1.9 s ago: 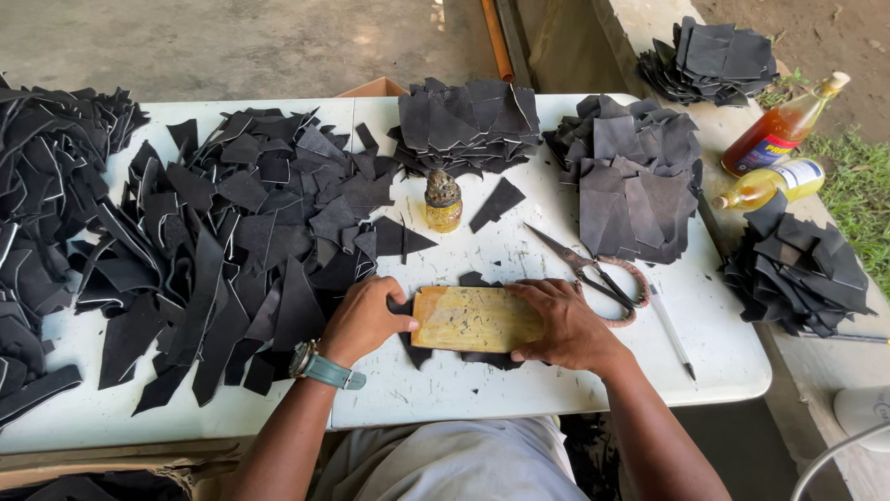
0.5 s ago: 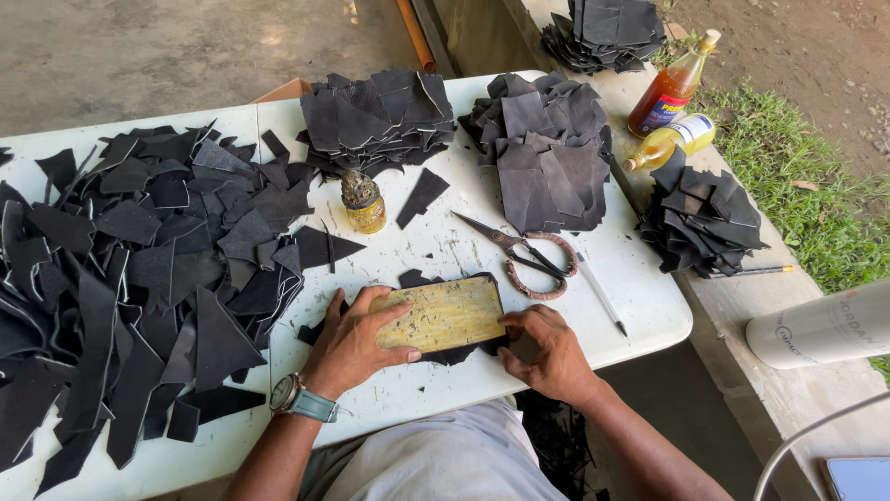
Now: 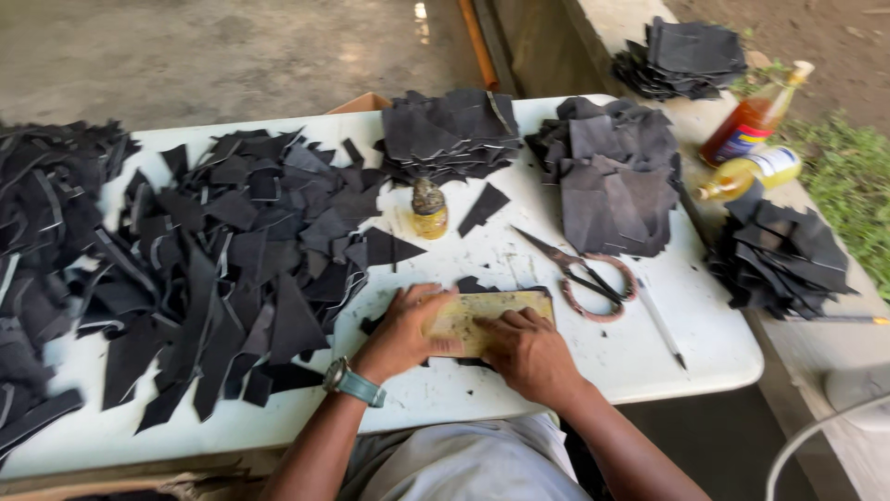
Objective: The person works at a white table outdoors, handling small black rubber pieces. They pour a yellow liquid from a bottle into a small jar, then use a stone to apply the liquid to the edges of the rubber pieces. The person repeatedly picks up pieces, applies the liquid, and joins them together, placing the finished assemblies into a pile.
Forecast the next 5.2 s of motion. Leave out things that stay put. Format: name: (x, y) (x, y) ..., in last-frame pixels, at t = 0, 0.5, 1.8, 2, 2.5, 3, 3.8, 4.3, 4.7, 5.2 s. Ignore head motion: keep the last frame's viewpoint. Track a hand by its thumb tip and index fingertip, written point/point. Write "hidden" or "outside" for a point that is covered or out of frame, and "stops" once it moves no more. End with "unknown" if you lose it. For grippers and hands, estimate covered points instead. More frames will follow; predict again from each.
yellow rectangular template board: (487, 323) (478, 317) (483, 317) (484, 322) (480, 319) (483, 322) (481, 321) (480, 322) (465, 320) (614, 259)
triangular dark rubber scrap: (378, 326) (378, 326) (410, 307) (395, 311) (391, 326) (417, 356) (408, 339) (409, 340) (416, 343) (342, 304)
left hand: (464, 347)/(454, 292) (486, 407)/(475, 377) (417, 302)/(423, 290) (378, 305)/(369, 280) (382, 333)/(371, 325) (409, 354)/(394, 331) (433, 363)/(403, 304) (426, 355)/(402, 307) (415, 345)/(408, 330) (381, 337)/(365, 315)
right hand: (485, 357)/(480, 337) (490, 350)/(486, 316) (492, 351)/(477, 324) (491, 357)/(476, 323) (490, 353)/(473, 300) (490, 358)/(473, 292) (491, 356)/(476, 304) (492, 357)/(478, 304) (492, 360)/(477, 300) (606, 298)/(632, 241)

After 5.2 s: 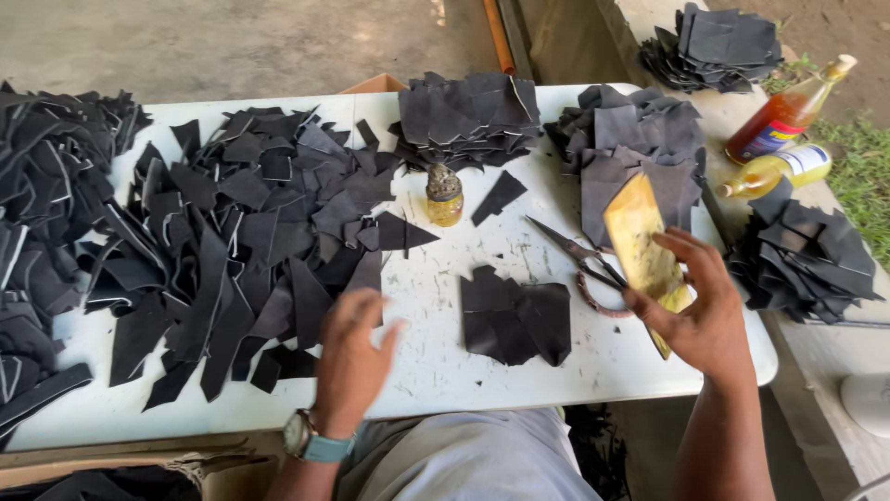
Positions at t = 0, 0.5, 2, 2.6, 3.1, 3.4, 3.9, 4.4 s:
yellow rectangular template board: (645, 259) (638, 295) (614, 329) (493, 320) (492, 331) stops
narrow tapered black rubber piece: (498, 196) (498, 196) (498, 196) (498, 205) (497, 314) (477, 323) (480, 331) (475, 297)
large scissors with wrapped handles: (588, 260) (588, 260) (588, 260) (588, 260) (588, 260) (592, 258) (600, 267) (638, 277)
left hand: (397, 326)/(382, 303) (421, 375)/(402, 350) (452, 372)/(434, 332) (464, 378)/(459, 328) (490, 294)/(474, 254) (473, 312)/(458, 268) (478, 326)/(472, 262) (467, 292)/(459, 272)
right hand: (631, 298)/(662, 241) (636, 327)/(657, 277) (619, 383)/(613, 303) (523, 207)/(508, 193) (505, 313)/(499, 297) (613, 294)/(623, 269) (618, 298)/(623, 266) (602, 299)/(614, 290)

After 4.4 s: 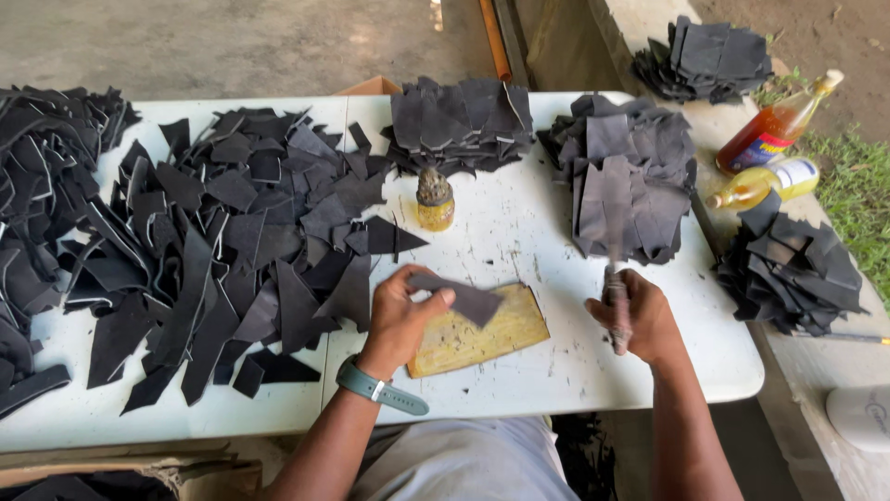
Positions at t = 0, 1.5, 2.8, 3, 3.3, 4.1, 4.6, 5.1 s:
narrow tapered black rubber piece: (459, 299) (475, 349) stops
large scissors with wrapped handles: (616, 278) (611, 305) (634, 319) stops
small glass glue jar: (435, 213) (466, 236) (560, 268) stops
dark stone-like jar stopper: (432, 186) (460, 210) (521, 241) stops
glass bottle of yellow liquid: (772, 184) (772, 184) (758, 178) (763, 179) (744, 163) (592, 219) (593, 212) (598, 168)
small bottle cork: (718, 202) (718, 202) hidden hidden hidden (700, 259) (694, 259) (716, 273)
left hand: (451, 294)/(443, 275) (483, 230)/(470, 202) (519, 238)/(496, 206) (521, 233)/(502, 212) (515, 216)/(499, 202) (544, 203)/(557, 192) (591, 218)/(560, 171) (613, 203)/(582, 123)
right hand: (582, 301)/(594, 292) (581, 321)/(608, 267) (687, 211)/(683, 204) (696, 188)/(691, 188) (747, 157)/(730, 159) (689, 267)/(707, 246) (718, 239)/(693, 271) (705, 291)/(719, 272)

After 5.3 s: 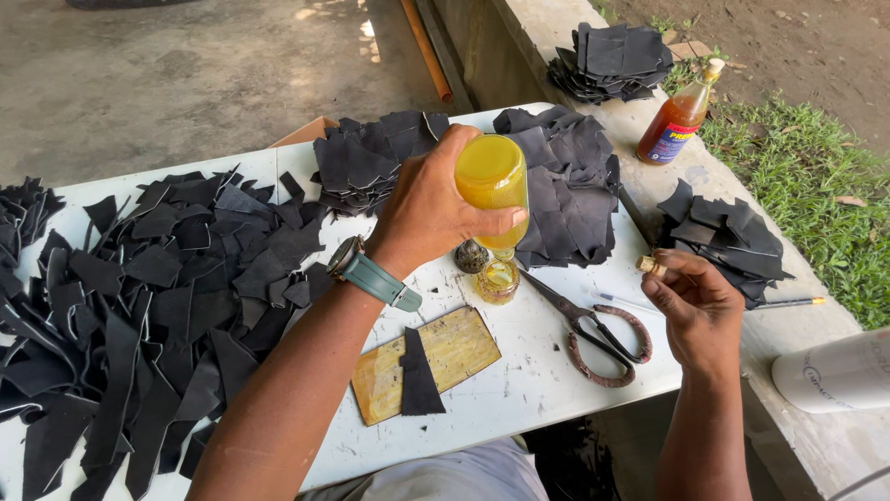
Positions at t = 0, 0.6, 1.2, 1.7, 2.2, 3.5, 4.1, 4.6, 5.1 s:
small glass glue jar: (495, 281) (495, 281) (495, 281) (495, 281) (495, 281) (495, 281) (495, 281) (512, 286) (529, 291)
glass bottle of yellow liquid: (492, 189) (507, 197) (483, 201) (499, 222) (521, 241) (514, 244) (514, 244) (520, 238) (520, 232)
small bottle cork: (649, 266) (637, 269) (635, 268) (626, 271) (580, 285) (559, 290) (561, 274) hidden hidden
left hand: (524, 218)/(487, 142) (537, 225)/(502, 153) (510, 214)/(466, 160) (526, 243)/(492, 177) (538, 265)/(512, 208) outside (414, 446)/(386, 343) (543, 282)/(480, 195) (556, 252)/(519, 214)
right hand: (653, 283)/(663, 264) (646, 284)/(670, 248) (643, 282)/(670, 247) (635, 285)/(659, 249) (588, 298)/(605, 263) (566, 298)/(571, 268) (565, 287)/(564, 275) (505, 304)/(529, 266) (507, 297)/(527, 260)

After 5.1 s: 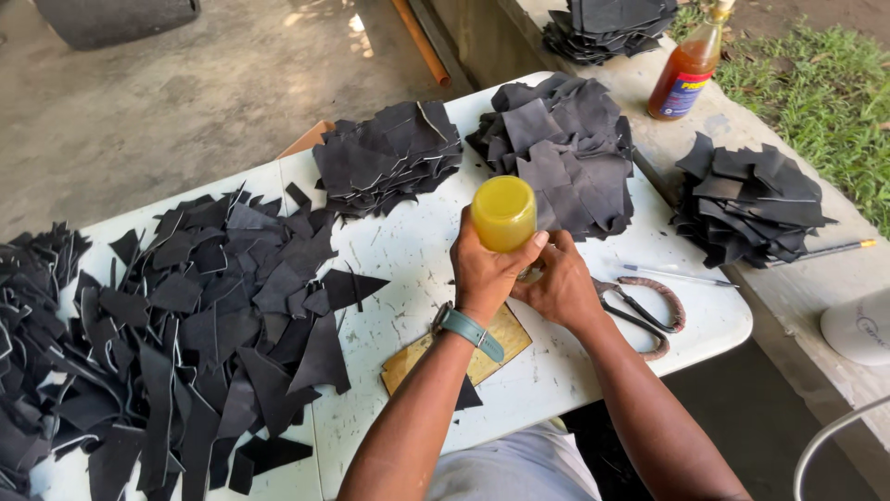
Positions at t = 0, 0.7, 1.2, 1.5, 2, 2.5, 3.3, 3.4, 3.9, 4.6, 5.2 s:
small glass glue jar: (527, 276) (514, 265) (514, 269) (513, 269) (517, 269) (516, 268) (511, 273) (507, 275) (487, 281) stops
glass bottle of yellow liquid: (505, 218) (468, 187) (450, 222) (454, 224) (459, 225) (457, 232) (444, 231) (446, 231) (434, 226) (437, 206) (439, 203)
left hand: (545, 233)/(504, 201) (506, 196)/(466, 171) (468, 215)/(430, 195) (472, 219)/(434, 199) (486, 223)/(438, 200) (487, 233)/(447, 214) (477, 231)/(437, 212) (478, 229)/(439, 210) (471, 228)/(429, 205) (476, 216)/(434, 187) (479, 215)/(437, 185)
right hand: (510, 285)/(525, 245) (498, 286)/(526, 243) (499, 291)/(524, 244) (498, 292)/(524, 245) (503, 290)/(528, 245) (502, 292)/(527, 246) (503, 295)/(530, 247) (503, 300)/(529, 247) (547, 262)/(548, 241) (552, 261)/(557, 241) (552, 260)/(557, 236)

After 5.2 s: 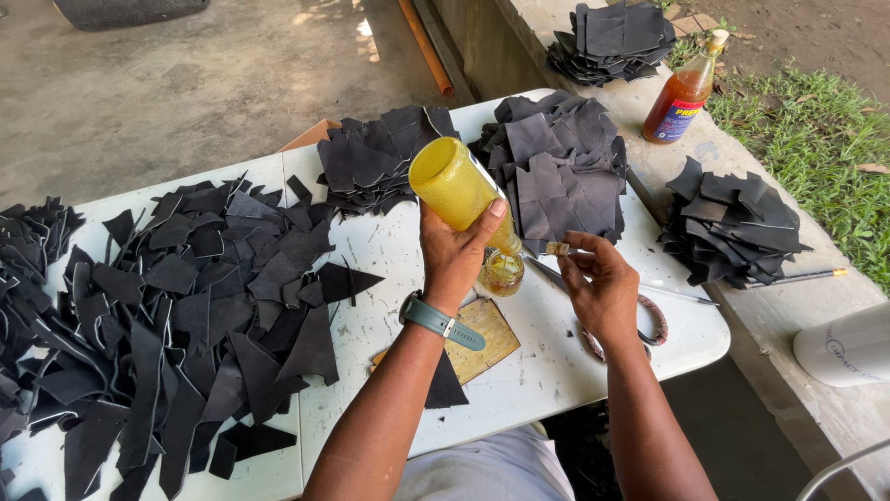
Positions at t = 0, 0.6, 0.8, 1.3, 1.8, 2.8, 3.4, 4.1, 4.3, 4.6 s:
small bottle cork: (558, 248) (553, 251) (553, 250) (553, 251) (553, 252) (541, 256) (553, 256) stops
left hand: (499, 208)/(457, 177) (506, 209)/(464, 174) (508, 209)/(467, 175) (509, 209)/(468, 173) (509, 211)/(466, 173) (479, 208)/(451, 181) (490, 219)/(467, 180) (484, 216)/(454, 177) stops
right hand: (561, 261)/(568, 239) (558, 265)/(566, 240) (557, 265)/(566, 239) (557, 265)/(568, 238) (557, 264)/(568, 237) (546, 271)/(557, 246) (559, 271)/(571, 246) stops

